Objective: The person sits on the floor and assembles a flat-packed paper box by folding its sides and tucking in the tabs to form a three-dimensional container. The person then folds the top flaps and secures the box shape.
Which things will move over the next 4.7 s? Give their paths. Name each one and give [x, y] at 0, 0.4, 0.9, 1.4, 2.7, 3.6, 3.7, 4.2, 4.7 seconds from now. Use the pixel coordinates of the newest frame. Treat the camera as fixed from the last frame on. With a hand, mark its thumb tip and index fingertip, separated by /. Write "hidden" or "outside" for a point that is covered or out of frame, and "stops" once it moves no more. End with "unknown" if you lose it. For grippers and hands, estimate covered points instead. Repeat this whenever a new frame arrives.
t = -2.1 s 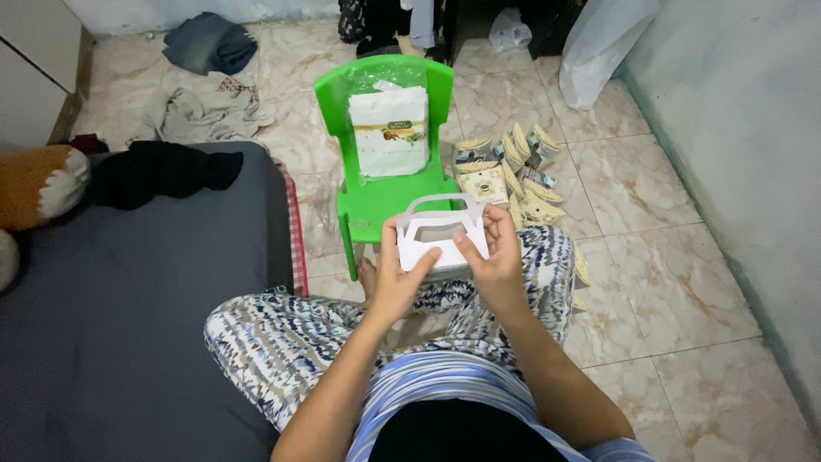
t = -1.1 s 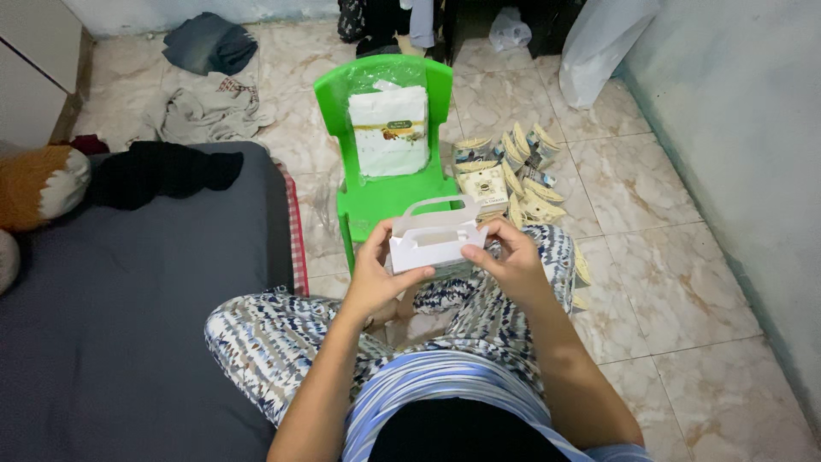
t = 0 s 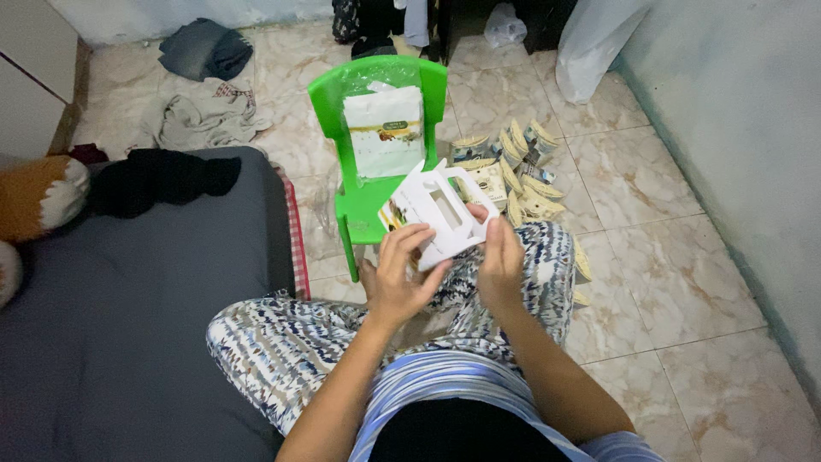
white printed paper gift box with handles: [436, 216] [447, 269] [429, 241] [436, 247] [429, 247] stops
left hand: [444, 265]/[425, 232] [418, 281]/[418, 229] [410, 249]/[401, 215] [409, 243]/[399, 223] [406, 249]/[398, 240] [417, 247]/[385, 234] [414, 245]/[381, 233] [419, 248]/[367, 209] [404, 252]/[370, 211]
right hand: [498, 223]/[473, 211] [496, 209]/[470, 221] [464, 226]/[469, 194] [455, 228]/[459, 203] [453, 238]/[458, 230] [449, 235]/[469, 209] [448, 235]/[472, 202] [444, 241]/[447, 218] [449, 237]/[445, 217]

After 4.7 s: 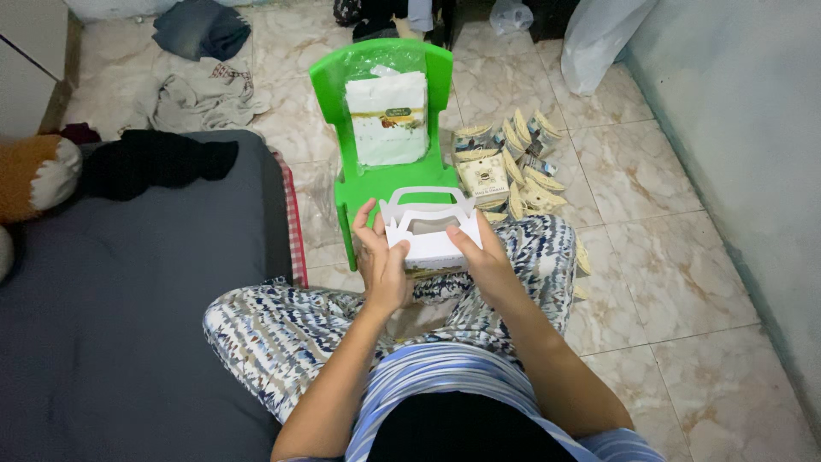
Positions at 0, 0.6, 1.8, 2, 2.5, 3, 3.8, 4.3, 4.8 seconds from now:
white printed paper gift box with handles: [431, 236] [432, 234] [439, 254] [441, 260] [449, 264] [448, 265] [449, 267] [443, 258] [442, 262]
left hand: [406, 241]/[372, 198] [438, 252]/[380, 193] [424, 243]/[405, 216] [420, 240]/[422, 225] [438, 255]/[438, 237] [450, 271]/[421, 226] [454, 267]/[412, 213] [449, 270]/[404, 214] [455, 270]/[410, 205]
right hand: [453, 227]/[449, 207] [442, 241]/[450, 208] [472, 236]/[478, 223] [474, 244]/[480, 223] [458, 249]/[454, 226] [448, 252]/[447, 229] [434, 245]/[431, 234] [458, 246]/[453, 215] [451, 252]/[448, 241]

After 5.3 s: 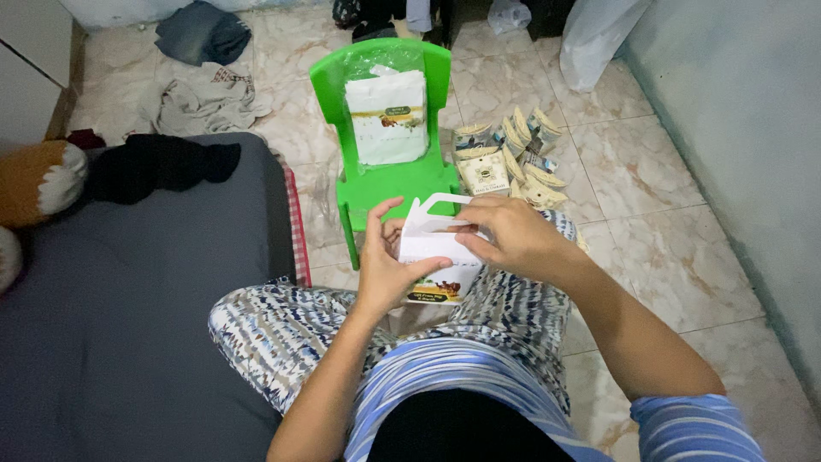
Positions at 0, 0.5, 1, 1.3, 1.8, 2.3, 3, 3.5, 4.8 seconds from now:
white printed paper gift box with handles: [440, 255] [439, 260] [441, 266] [436, 263] [440, 259] [441, 251] [424, 188] [429, 186] [433, 192]
left hand: [449, 262]/[403, 200] [449, 267]/[420, 231] [448, 270]/[439, 237] [443, 258]/[430, 234] [443, 261]/[431, 232] [434, 236]/[425, 216] [399, 178]/[393, 164] [403, 172]/[404, 160] [400, 204]/[419, 176]
right hand: [462, 241]/[459, 228] [453, 245]/[452, 231] [456, 241]/[453, 228] [456, 243]/[447, 233] [472, 240]/[467, 227] [471, 228]/[466, 214] [457, 167]/[455, 156] [461, 161]/[451, 150] [465, 194]/[447, 171]

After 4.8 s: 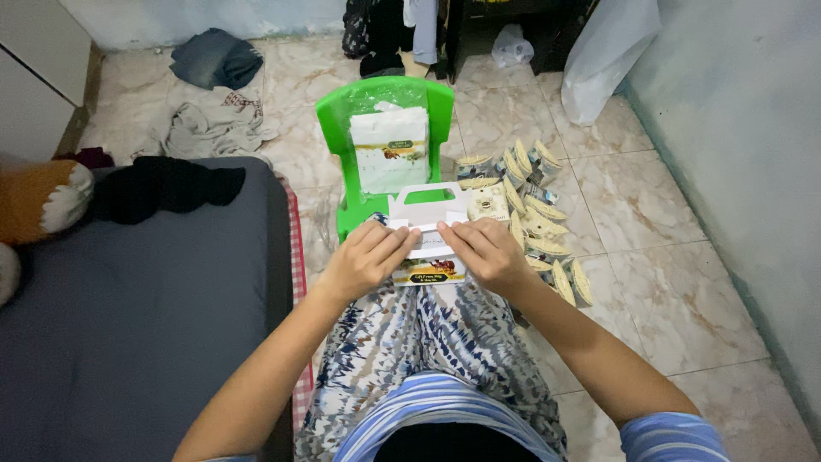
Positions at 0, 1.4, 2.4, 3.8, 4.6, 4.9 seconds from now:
white printed paper gift box with handles: [428, 244] [434, 254] [429, 256] [410, 258] [421, 268] [423, 268]
left hand: [396, 254]/[415, 228] [425, 258]/[418, 256] [397, 268]/[396, 261] [370, 273]/[371, 262] [418, 282]/[398, 251] [425, 283]/[397, 257]
right hand: [460, 246]/[443, 224] [454, 250]/[453, 246] [428, 264]/[427, 253] [474, 258]/[453, 235] [471, 258]/[469, 251] [472, 253]/[471, 242]

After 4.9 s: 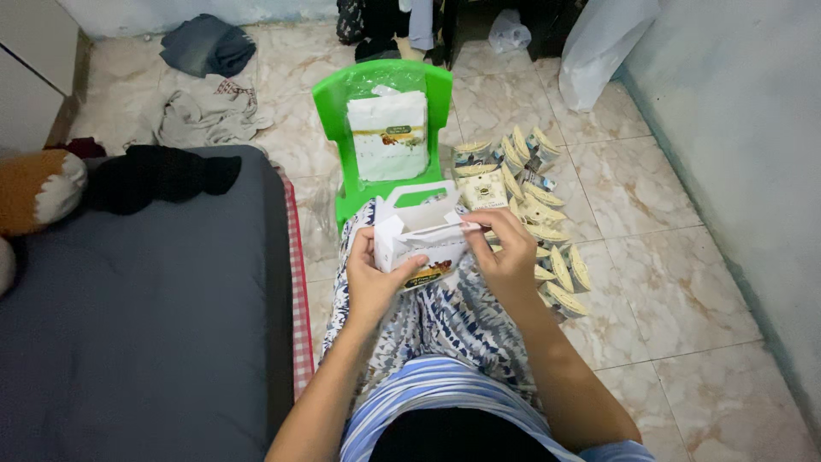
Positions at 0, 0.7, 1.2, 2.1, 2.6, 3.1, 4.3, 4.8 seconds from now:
white printed paper gift box with handles: [421, 244] [436, 210] [426, 230] [424, 240] [423, 239] stops
left hand: [423, 259]/[395, 234] [433, 269]/[413, 249] [383, 241]/[373, 210] [394, 246]/[391, 237] [401, 242]/[395, 225] [397, 236]/[394, 227] [392, 239]/[406, 226] [385, 240]/[403, 227]
right hand: [470, 228]/[469, 218] [422, 260]/[441, 217] [458, 245]/[455, 198] [457, 232]/[460, 219] [458, 232]/[458, 217] [460, 228]/[452, 219] [441, 239]/[426, 224] [455, 229]/[441, 216]

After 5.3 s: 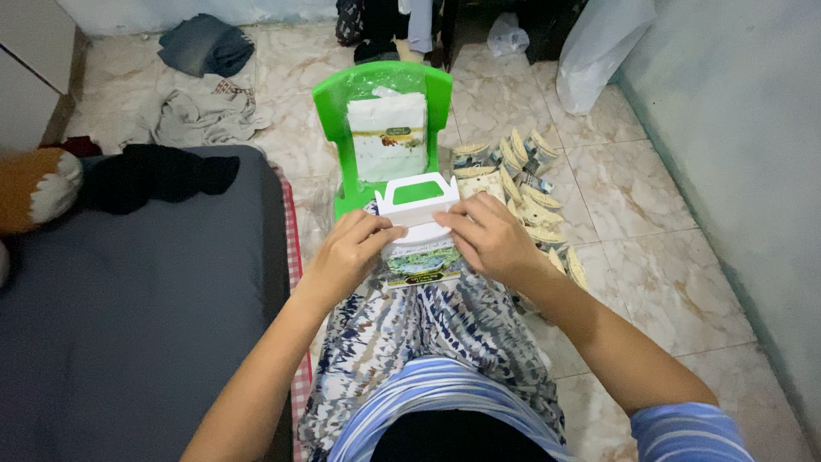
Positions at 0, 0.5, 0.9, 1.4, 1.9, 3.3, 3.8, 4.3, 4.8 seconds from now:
white printed paper gift box with handles: [421, 240] [421, 237] [422, 240] [419, 244] [419, 242] [424, 257] [422, 240] [431, 254] [434, 253]
left hand: [377, 248]/[403, 226] [398, 241]/[375, 197] [408, 238]/[396, 210] [404, 249]/[400, 230] [404, 257]/[375, 235] [393, 243]/[400, 240] [420, 263]/[373, 230] [411, 276]/[393, 255] [413, 282]/[406, 249]
right hand: [456, 236]/[439, 216] [447, 228]/[437, 205] [451, 222]/[454, 192] [446, 249]/[461, 220] [449, 242]/[461, 239] [450, 243]/[463, 242] [457, 245]/[465, 214] [462, 259]/[463, 255] [441, 272]/[431, 263]

